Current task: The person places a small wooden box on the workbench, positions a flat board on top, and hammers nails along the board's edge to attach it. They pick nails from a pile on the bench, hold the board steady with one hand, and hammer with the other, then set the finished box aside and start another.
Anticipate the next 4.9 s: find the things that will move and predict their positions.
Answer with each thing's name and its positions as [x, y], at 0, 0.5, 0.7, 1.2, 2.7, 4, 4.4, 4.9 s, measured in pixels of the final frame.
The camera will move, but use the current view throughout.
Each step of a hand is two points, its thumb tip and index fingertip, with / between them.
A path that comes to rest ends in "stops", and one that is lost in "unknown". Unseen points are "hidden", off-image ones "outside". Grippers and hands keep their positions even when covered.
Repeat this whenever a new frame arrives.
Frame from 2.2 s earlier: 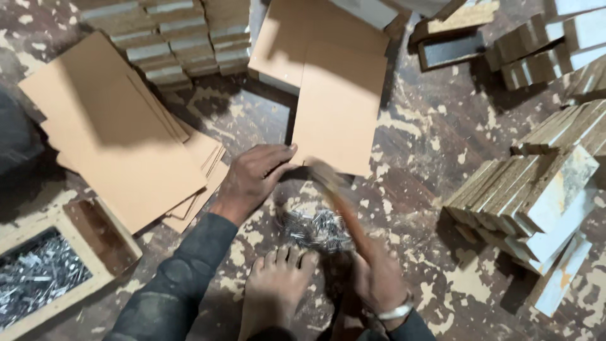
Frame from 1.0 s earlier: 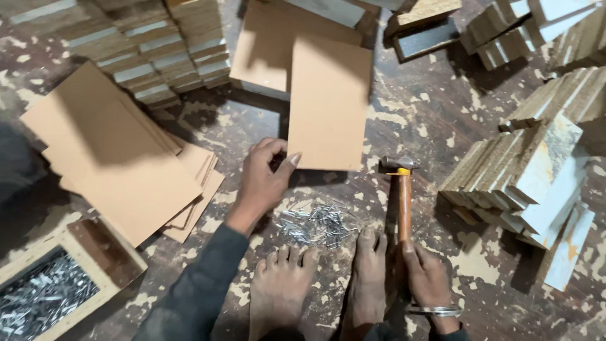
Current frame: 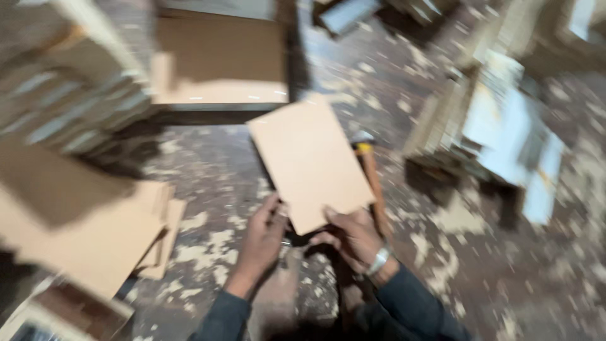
flat tan board: [311, 163] [332, 166] [339, 151] [334, 129] [330, 125] [325, 126] stops
wood strip with grey and gold marbled face: [492, 99] [492, 99] [493, 97] [367, 225] hidden hidden hidden hidden
left hand: [288, 205]/[291, 194] [294, 195]/[303, 189] [298, 176]/[307, 168] [293, 168]/[288, 146] [296, 187]/[291, 155] [258, 188]/[272, 183] [267, 189]/[273, 184] [274, 195]/[272, 185]
right hand: [330, 209]/[320, 206] [463, 164]/[504, 161] [458, 130]/[502, 119] [396, 239]/[391, 229] [351, 187]/[357, 172] [358, 184]/[363, 182] [354, 185]/[364, 186] [361, 192]/[368, 182]

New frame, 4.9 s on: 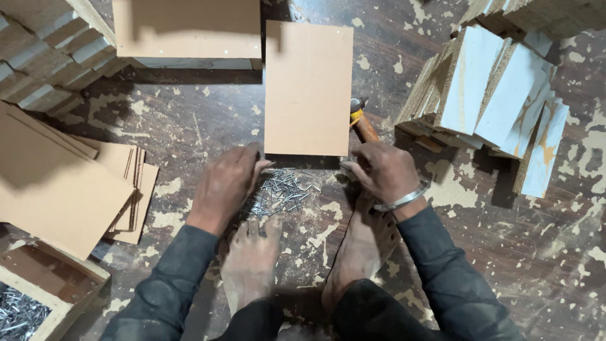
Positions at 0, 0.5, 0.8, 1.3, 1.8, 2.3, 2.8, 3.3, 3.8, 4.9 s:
wooden-handled hammer: [367, 133] [379, 159] [385, 163] [402, 213] [404, 207] [388, 209] [379, 209] [400, 189] [400, 162] [400, 162]
small steel nail: hidden hidden hidden [306, 192] [322, 172] [338, 151] stops
left hand: [256, 163]/[254, 152] [273, 186]/[282, 176] [273, 187]/[272, 184] [297, 192]/[300, 182] [327, 156]/[332, 147] [332, 151]/[331, 146] [328, 150]/[332, 145] [291, 164]/[288, 141] [261, 160]/[272, 140] [249, 154]/[264, 142]
right hand: [348, 162]/[356, 152] [385, 194]/[402, 177] [399, 198]/[402, 195] [402, 252]/[395, 246] [399, 254]/[402, 251] [387, 248]/[398, 241] [387, 242]/[394, 238] [397, 211]/[409, 203] [348, 158]/[354, 152] [340, 155]/[350, 153]

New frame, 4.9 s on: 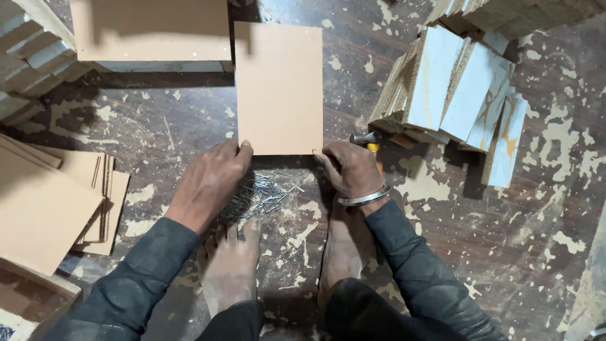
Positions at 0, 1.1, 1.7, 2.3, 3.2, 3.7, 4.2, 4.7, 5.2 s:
wooden-handled hammer: [377, 163] [364, 200] [363, 195] [389, 218] [377, 191] [369, 208] [375, 204] [380, 199] [373, 201]
small steel nail: hidden hidden hidden hidden hidden hidden [252, 197] [274, 211] [262, 211]
left hand: [226, 157]/[240, 145] [223, 159]/[240, 149] [226, 161]/[238, 154] [223, 157]/[240, 148] [241, 164]/[243, 148] [245, 201]/[252, 188] [255, 199]/[255, 188] [271, 214]/[277, 203] [259, 210]/[274, 203]
right hand: [317, 155]/[327, 152] [372, 237]/[377, 228] [374, 232]/[379, 225] [376, 233]/[379, 224] [384, 230]/[391, 226] [374, 243]/[379, 235] [378, 240]/[380, 235] [380, 237]/[377, 239] [371, 238]/[373, 236]

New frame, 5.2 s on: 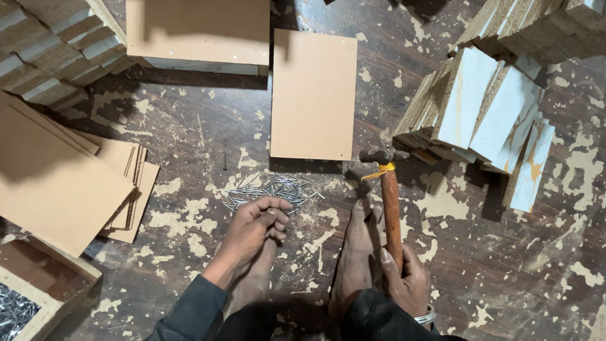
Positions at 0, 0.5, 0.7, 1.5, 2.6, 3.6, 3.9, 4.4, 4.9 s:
wooden-handled hammer: [391, 213] [388, 214] [380, 208] [345, 200] [363, 201] [345, 191] [347, 194] [395, 214] [405, 209]
small steel nail: [279, 213] [284, 194] [284, 172] [287, 152] [290, 153] [290, 153] [290, 153] [290, 153] hidden
left hand: [276, 212]/[291, 206] [274, 202]/[282, 193] [280, 178]/[284, 165] [285, 156]/[286, 149] [279, 161]/[278, 142] [278, 160]/[277, 146] [275, 160]/[276, 139] [284, 156]/[272, 131] [263, 132]/[264, 121]
right hand: [385, 251]/[386, 249] [379, 255]/[385, 249] [377, 251]/[382, 241] [360, 237]/[366, 221] [370, 238]/[376, 225] [361, 230]/[367, 219] [362, 218]/[370, 212] [394, 250]/[392, 255] [381, 225]/[392, 203]

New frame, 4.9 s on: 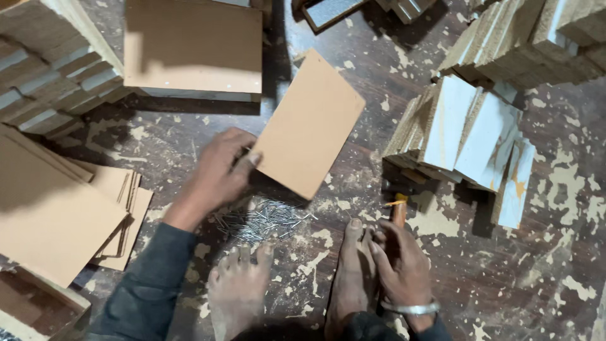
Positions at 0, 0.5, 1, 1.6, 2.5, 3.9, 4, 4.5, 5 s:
wooden-handled hammer: [398, 227] [402, 258] stops
flat tan board: [308, 125] [312, 127] [316, 128] [323, 140] [321, 130] [322, 134] stops
wood strip with white, orange-veined face: [515, 184] [515, 184] [473, 271] [329, 192] [319, 181] [317, 180] [316, 179] [320, 180] [325, 183]
left hand: [256, 156]/[258, 145] [285, 170]/[267, 114] [269, 177]/[276, 139] [270, 174]/[277, 148] [266, 170]/[270, 147] [267, 180]/[271, 145] [272, 181]/[271, 145] [274, 176]/[271, 148] [279, 177]/[270, 149]
right hand: [374, 245]/[385, 223] [470, 209]/[518, 200] [506, 302]/[490, 295] [363, 198]/[371, 194] [351, 190]/[362, 185] [353, 188]/[362, 188] [356, 188]/[363, 189] [375, 177]/[375, 183] [378, 178]/[385, 177]

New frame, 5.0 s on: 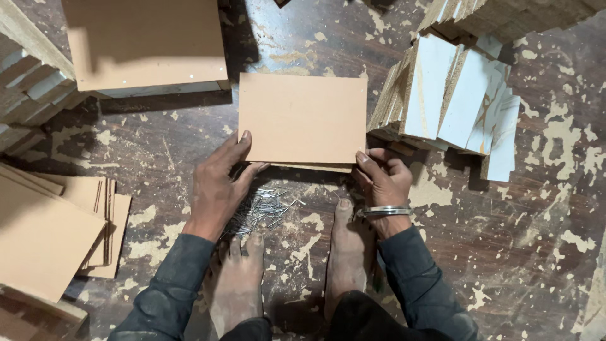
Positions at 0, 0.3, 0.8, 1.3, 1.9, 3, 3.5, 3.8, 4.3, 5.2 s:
flat tan board: [303, 118] [304, 118] [305, 119] [307, 118] [309, 115] [297, 105] [298, 108] stops
wood strip with white, orange-veined face: [309, 167] [310, 167] [311, 169] [311, 167] [315, 164] [313, 161] [318, 164] [299, 168] [306, 166] [298, 162]
left hand: [261, 166]/[249, 139] [263, 168]/[249, 140] [268, 167]/[250, 140] [269, 166]/[251, 140] [273, 163]/[254, 137] [253, 149]/[242, 120] [246, 154]/[239, 117] [248, 155]/[245, 119] [247, 156]/[246, 123] [263, 159]/[249, 131]
right hand: [364, 155]/[372, 153] [366, 156]/[372, 151] [359, 153]/[362, 146] [363, 149]/[368, 146] [355, 172]/[368, 144] [337, 174]/[361, 130] [347, 178]/[357, 161] [347, 179]/[349, 167] [350, 179]/[351, 168] [354, 162]/[364, 153]

